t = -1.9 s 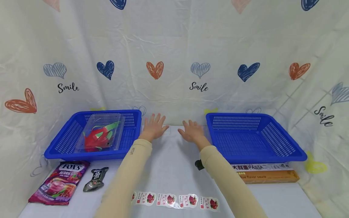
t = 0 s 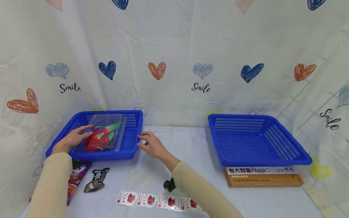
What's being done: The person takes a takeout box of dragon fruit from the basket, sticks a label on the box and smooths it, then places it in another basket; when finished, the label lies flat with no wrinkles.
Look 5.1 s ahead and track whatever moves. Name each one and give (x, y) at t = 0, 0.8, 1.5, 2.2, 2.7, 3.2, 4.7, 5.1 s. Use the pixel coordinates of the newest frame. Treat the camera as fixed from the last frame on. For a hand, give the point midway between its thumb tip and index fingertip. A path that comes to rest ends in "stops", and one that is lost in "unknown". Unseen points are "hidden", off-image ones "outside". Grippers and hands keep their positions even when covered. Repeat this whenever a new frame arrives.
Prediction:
clear plastic box of dragon fruit: (103, 134) (110, 134) (114, 134) (115, 133) (114, 132) (115, 127) (132, 120) (138, 120)
left hand: (96, 129) (104, 129) (109, 129) (109, 131) (108, 127) (106, 118) (124, 110) (130, 111)
right hand: (142, 140) (141, 140) (141, 140) (142, 140) (141, 140) (141, 140) (154, 116) (160, 115)

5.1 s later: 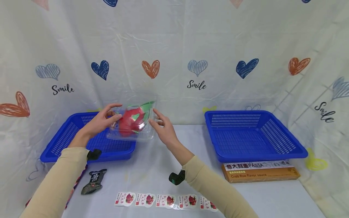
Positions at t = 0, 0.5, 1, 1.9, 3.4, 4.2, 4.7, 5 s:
clear plastic box of dragon fruit: (133, 120) (140, 120) (152, 122) (170, 142) (173, 147) stops
left hand: (125, 111) (133, 113) (143, 117) (163, 138) (168, 143) stops
right hand: (155, 114) (162, 116) (172, 118) (189, 136) (192, 142) stops

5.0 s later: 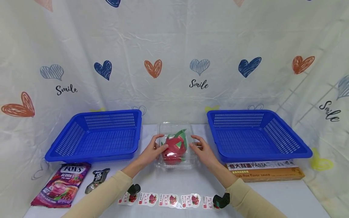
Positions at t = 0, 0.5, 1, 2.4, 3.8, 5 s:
left hand: (170, 141) (170, 141) (170, 141) (160, 147) (173, 178) (211, 201)
right hand: (196, 140) (198, 144) (206, 160) (223, 176) (226, 187) (219, 199)

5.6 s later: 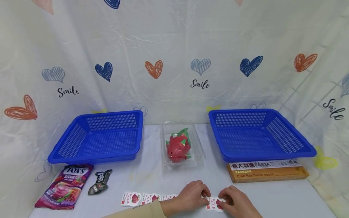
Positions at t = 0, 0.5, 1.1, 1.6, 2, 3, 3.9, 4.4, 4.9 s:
right hand: (224, 202) (222, 203) (221, 205) (221, 206) (217, 205) (215, 204) (216, 200) (217, 198) (216, 197)

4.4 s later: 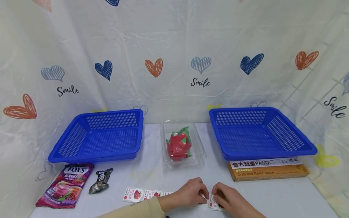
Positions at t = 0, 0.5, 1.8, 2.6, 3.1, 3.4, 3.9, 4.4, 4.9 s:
dragon fruit label sticker: (215, 203) (216, 201) (215, 159) (207, 156) (202, 163) (200, 162) (204, 147) (198, 142) (192, 138)
left hand: (211, 202) (212, 201) (215, 166) (205, 151) (203, 155) (203, 154) (201, 144) (200, 142) (194, 137)
right hand: (217, 197) (217, 195) (224, 161) (216, 156) (209, 160) (207, 159) (210, 148) (206, 141) (199, 138)

